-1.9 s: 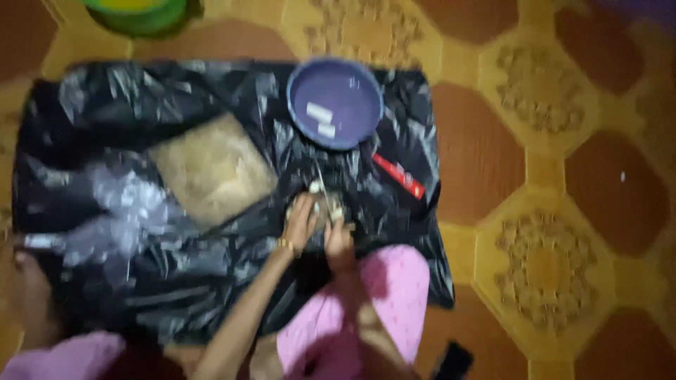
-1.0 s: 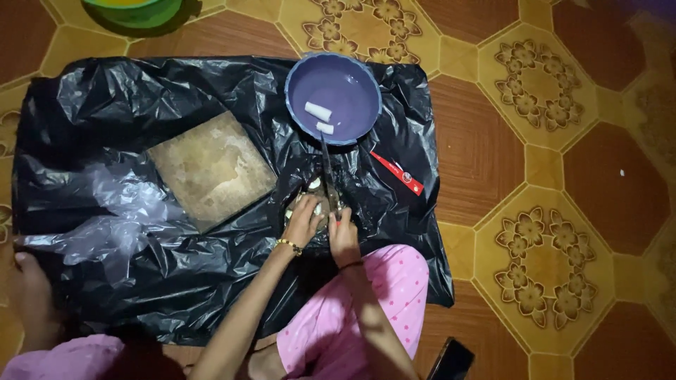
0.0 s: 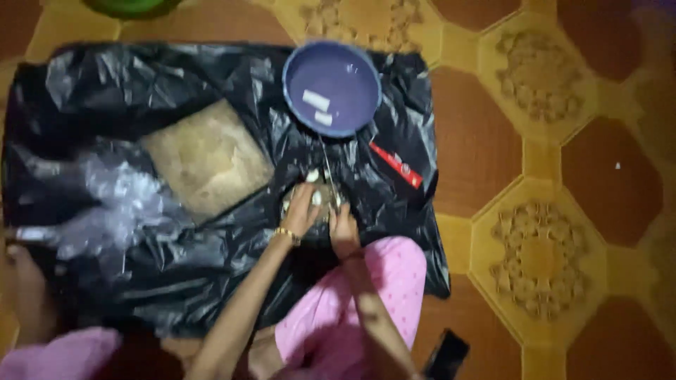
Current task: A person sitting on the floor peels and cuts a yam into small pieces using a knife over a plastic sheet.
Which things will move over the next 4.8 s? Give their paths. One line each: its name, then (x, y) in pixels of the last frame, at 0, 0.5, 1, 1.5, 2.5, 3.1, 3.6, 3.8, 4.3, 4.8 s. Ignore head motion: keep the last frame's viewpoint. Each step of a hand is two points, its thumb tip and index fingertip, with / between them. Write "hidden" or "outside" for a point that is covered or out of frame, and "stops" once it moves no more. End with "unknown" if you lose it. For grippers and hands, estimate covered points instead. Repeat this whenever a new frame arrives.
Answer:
right hand: (331, 209)/(342, 204) (328, 211)/(334, 209) (329, 207)/(332, 202) (322, 219)/(332, 211) (327, 216)/(336, 211) (326, 211)/(333, 209) (326, 210)/(330, 193) stops

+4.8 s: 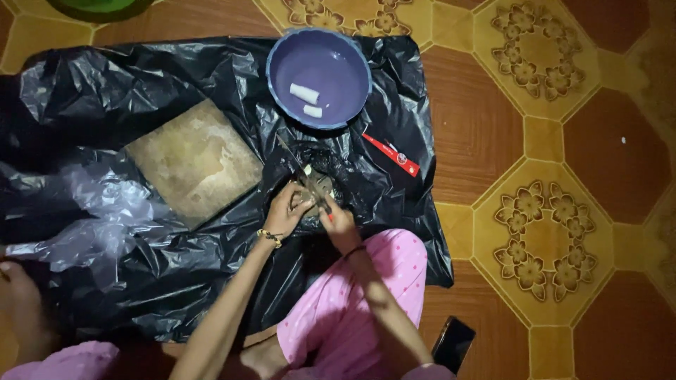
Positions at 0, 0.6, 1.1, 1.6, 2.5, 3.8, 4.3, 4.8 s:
kitchen knife with red and black handle: (312, 187) (330, 181) (319, 182) (330, 185) (303, 184) (308, 187) (323, 167) (315, 183)
left hand: (311, 203)/(305, 192) (300, 199)/(308, 180) (303, 201)/(309, 183) (302, 198)/(303, 180) (312, 204)/(301, 185) (313, 202)/(301, 182) (306, 198)/(304, 176) (321, 213)/(303, 179)
right hand: (321, 213)/(325, 198) (337, 201)/(332, 191) (323, 201)/(319, 195) (335, 200)/(329, 197) (315, 213)/(317, 191) (322, 213)/(317, 194) (336, 192)/(328, 181) (331, 204)/(323, 191)

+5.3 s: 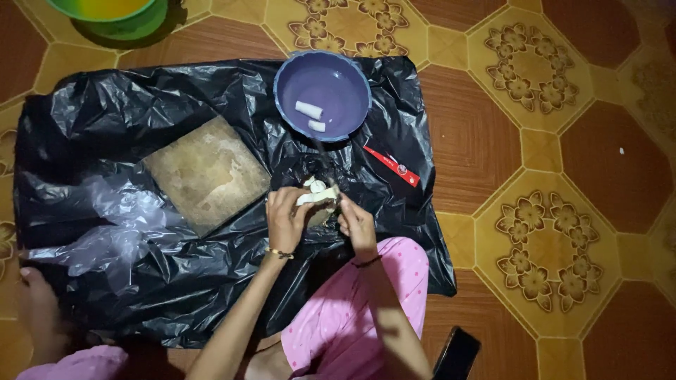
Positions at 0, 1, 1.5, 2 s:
kitchen knife with red and black handle: (333, 185) (358, 202) (367, 194) (387, 196)
short round piece of yam: (306, 199) (281, 183) (318, 120) (324, 105)
left hand: (314, 203)/(311, 195) (275, 186)/(272, 181) (319, 122)/(313, 116) (323, 123)/(321, 112)
right hand: (346, 204)/(337, 194) (368, 202)/(360, 217) (378, 193)/(369, 222) (401, 201)/(381, 216)

